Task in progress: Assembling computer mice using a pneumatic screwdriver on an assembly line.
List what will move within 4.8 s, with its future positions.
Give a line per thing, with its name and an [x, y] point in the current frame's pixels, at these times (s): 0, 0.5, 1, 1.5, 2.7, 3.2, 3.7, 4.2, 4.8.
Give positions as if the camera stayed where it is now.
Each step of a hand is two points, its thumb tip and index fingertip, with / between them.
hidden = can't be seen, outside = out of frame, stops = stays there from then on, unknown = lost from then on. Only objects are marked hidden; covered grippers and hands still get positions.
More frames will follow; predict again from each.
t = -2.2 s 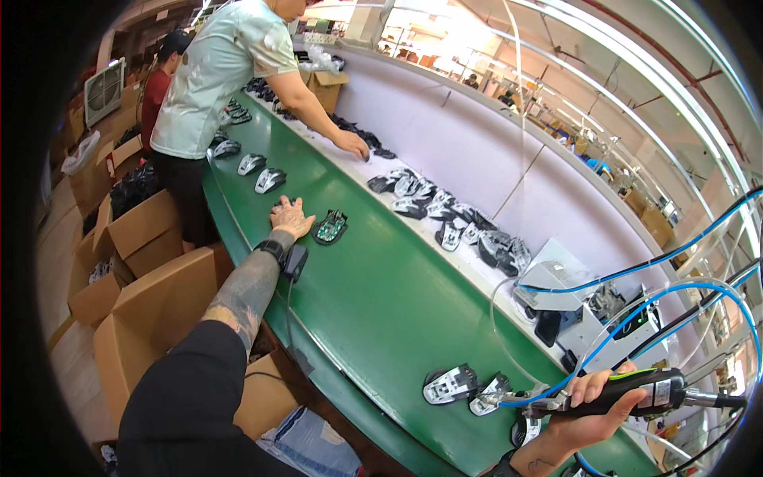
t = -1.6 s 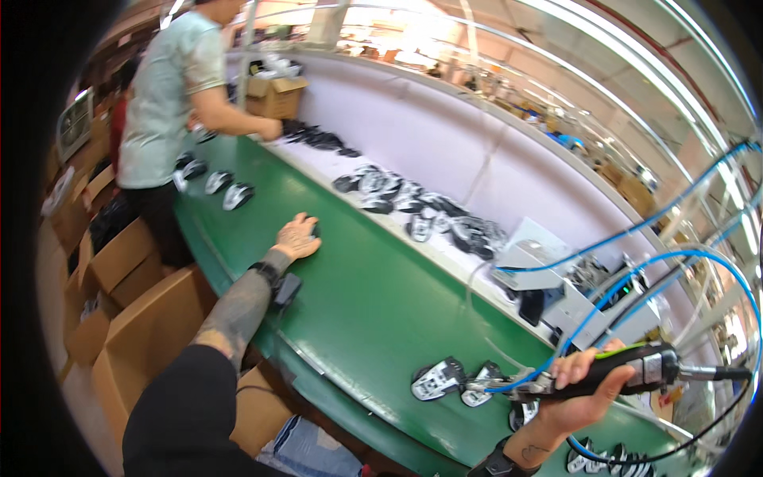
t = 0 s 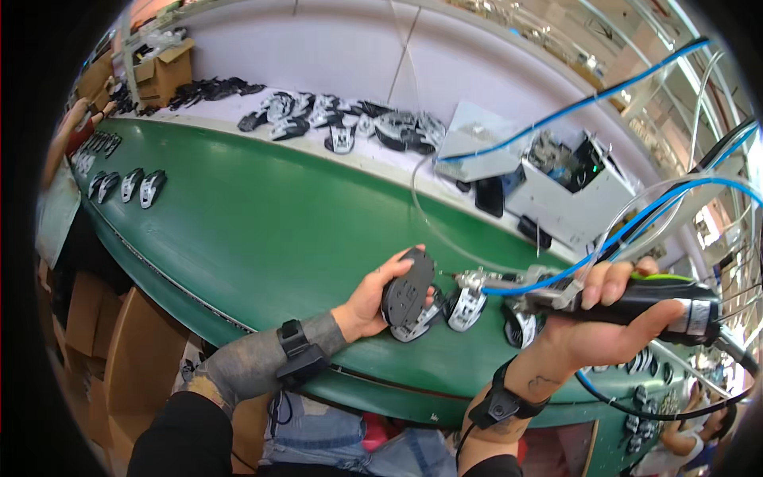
black pneumatic screwdriver: [632, 301] [618, 303] [618, 301] [609, 292] [595, 298] [594, 297] [591, 301] [579, 289] [618, 423]
black and white computer mouse: [407, 287] [405, 300] [398, 284] [400, 287] [379, 259] [376, 261] [386, 269] [381, 242] [393, 267]
left hand: [406, 263]/[423, 252] [404, 271]/[426, 263] [398, 259]/[415, 251] [397, 260]/[418, 249] [372, 230]/[393, 220] [372, 233]/[389, 224] [384, 242]/[401, 233] [390, 252]/[385, 224] [370, 251]/[371, 225]
right hand: [675, 320]/[638, 266] [671, 323]/[632, 259] [672, 320]/[634, 258] [664, 304]/[622, 249] [650, 313]/[591, 255] [655, 321]/[594, 253] [651, 325]/[595, 257] [606, 306]/[555, 255] [519, 357]/[567, 338]

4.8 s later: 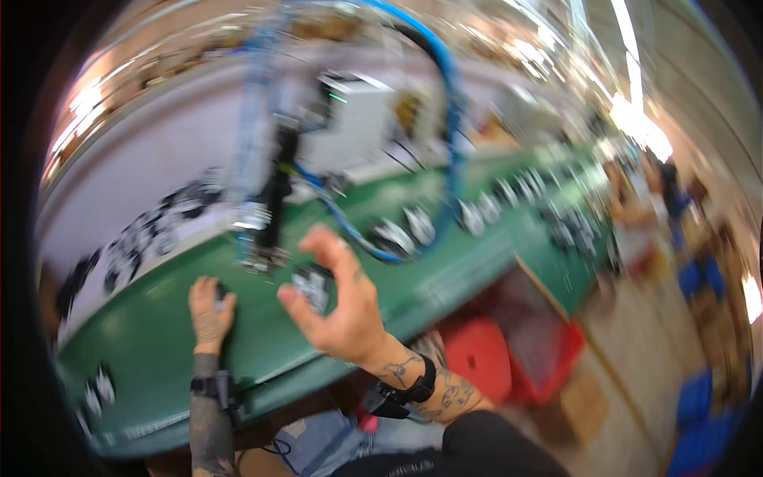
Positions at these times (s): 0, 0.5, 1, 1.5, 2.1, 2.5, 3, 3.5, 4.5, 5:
red plastic stool: [477, 361] [482, 375] [494, 373] [480, 367] [484, 363] [489, 368] [476, 375] [480, 366] stops
left hand: [227, 298]/[213, 280] [222, 304]/[206, 284] [277, 368]/[276, 354] [283, 381]/[281, 361] [320, 396]/[311, 365] [320, 396]/[312, 365] [301, 398]/[297, 364] [297, 397]/[296, 363] [316, 400]/[307, 370] [297, 396]/[296, 362]
right hand: [301, 282]/[326, 239] [482, 399]/[497, 411] [501, 394]/[511, 402] [485, 390]/[502, 403] [480, 390]/[485, 398] [482, 395]/[489, 402] [469, 398]/[471, 402] [483, 396]/[479, 406] [487, 399]/[477, 412] [480, 404]/[462, 419]

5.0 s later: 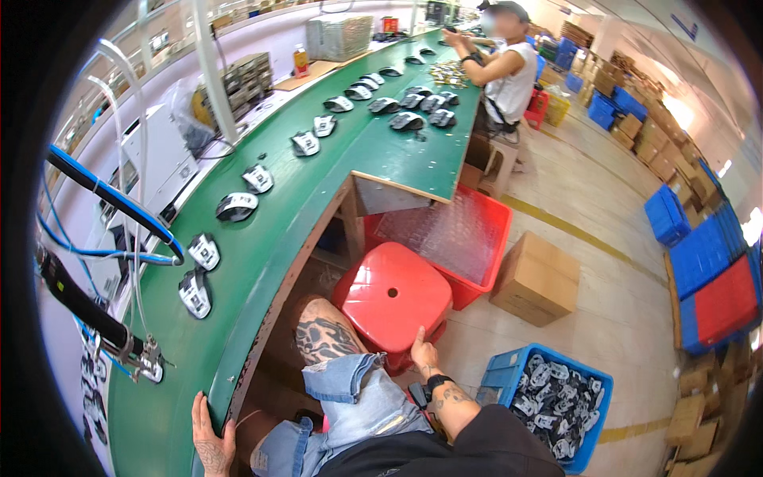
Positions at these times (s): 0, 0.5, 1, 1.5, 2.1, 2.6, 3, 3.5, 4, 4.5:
red bin of clear plastic trays: [451, 238] [451, 238] [451, 238] [457, 238] [472, 253] [473, 263] [481, 262] [481, 277] [483, 270] [500, 255]
left hand: [227, 427]/[203, 398] [227, 425]/[211, 402] [282, 392]/[277, 372] [290, 274]/[297, 242] [282, 283]/[294, 251] [283, 284]/[292, 255] [272, 284]/[283, 256] [273, 283]/[284, 255] [276, 275]/[288, 248] [279, 277]/[289, 250]
right hand: [422, 327]/[420, 349] [397, 342]/[399, 357] [490, 287]/[494, 289] [463, 295]/[475, 292] [487, 317]/[499, 320] [479, 336]/[492, 342] [514, 330]/[527, 335] [488, 356]/[500, 366] [463, 337]/[470, 354] [457, 317]/[467, 319]

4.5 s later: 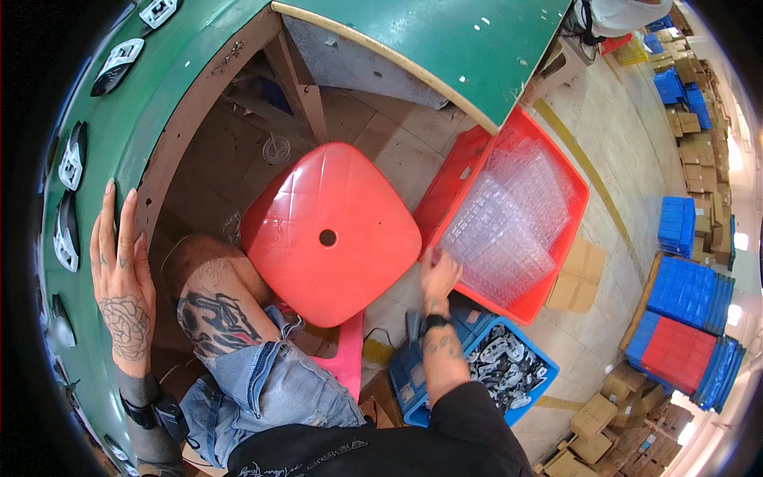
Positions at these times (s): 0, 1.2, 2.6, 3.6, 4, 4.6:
red plastic stool: [329, 237] [355, 229] [355, 207] [367, 193] [363, 186] [338, 211]
left hand: [126, 240]/[128, 192] [163, 212]/[152, 156] [155, 414]/[135, 394] [143, 400]/[125, 380] [140, 400]/[123, 381] [157, 434]/[140, 427]
right hand: [428, 248]/[441, 250] [413, 240]/[446, 240] [325, 388]/[338, 383] [387, 233]/[407, 222] [385, 228]/[390, 240] [374, 246]/[382, 260]

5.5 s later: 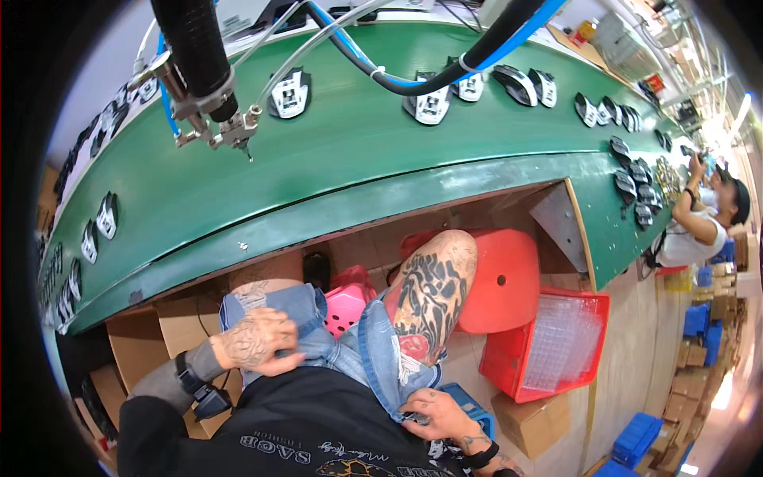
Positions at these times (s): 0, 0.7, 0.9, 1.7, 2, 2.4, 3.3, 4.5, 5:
black pneumatic screwdriver: [193, 45] [193, 45] [193, 45] [193, 45] [193, 45] [193, 45] [193, 45] outside hidden
black and white computer mouse: [107, 215] [107, 215] [107, 215] [107, 215] [107, 215] [107, 215] [107, 215] [175, 122] [211, 123]
pink plastic stool: [346, 306] [356, 294] [360, 294] [345, 302] [345, 302] [345, 302] hidden hidden hidden
left hand: [299, 350]/[299, 339] [342, 326]/[338, 325] [345, 305]/[341, 298] [260, 394]/[258, 387] [225, 342]/[224, 342] [267, 379]/[270, 381] [220, 350]/[221, 353] [169, 102]/[187, 95] [202, 99]/[219, 93]
right hand: [409, 416]/[405, 407] [433, 343]/[425, 349] [452, 337]/[463, 337] [297, 366]/[298, 358] [323, 317]/[333, 301] [333, 328]/[342, 308] [337, 312]/[344, 297] [202, 13]/outside unknown

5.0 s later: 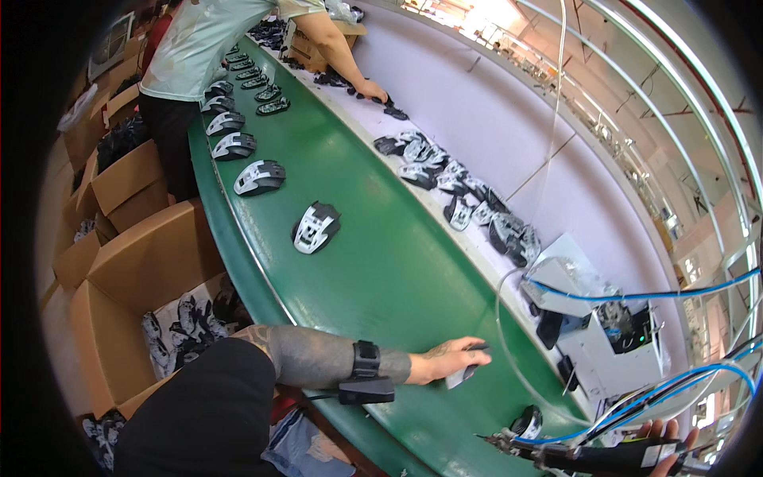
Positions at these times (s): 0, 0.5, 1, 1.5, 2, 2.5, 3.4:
black pneumatic screwdriver: [620, 458] [618, 455] [604, 468] [608, 467] outside [624, 471] outside
black and white computer mouse: [465, 366] [463, 374] [455, 377] [459, 378] [454, 384] [458, 403] [468, 406]
left hand: [488, 359]/[484, 346] [479, 376]/[484, 360] [465, 378]/[478, 360] [471, 385]/[483, 365] [466, 378]/[471, 362] [464, 402]/[475, 391] [482, 405]/[485, 388]
right hand: [681, 458]/[682, 421] [639, 469]/[665, 450] [632, 461]/[664, 443] [657, 461]/[669, 441] [671, 472]/[688, 444] outside/[684, 455] outside/[657, 476]

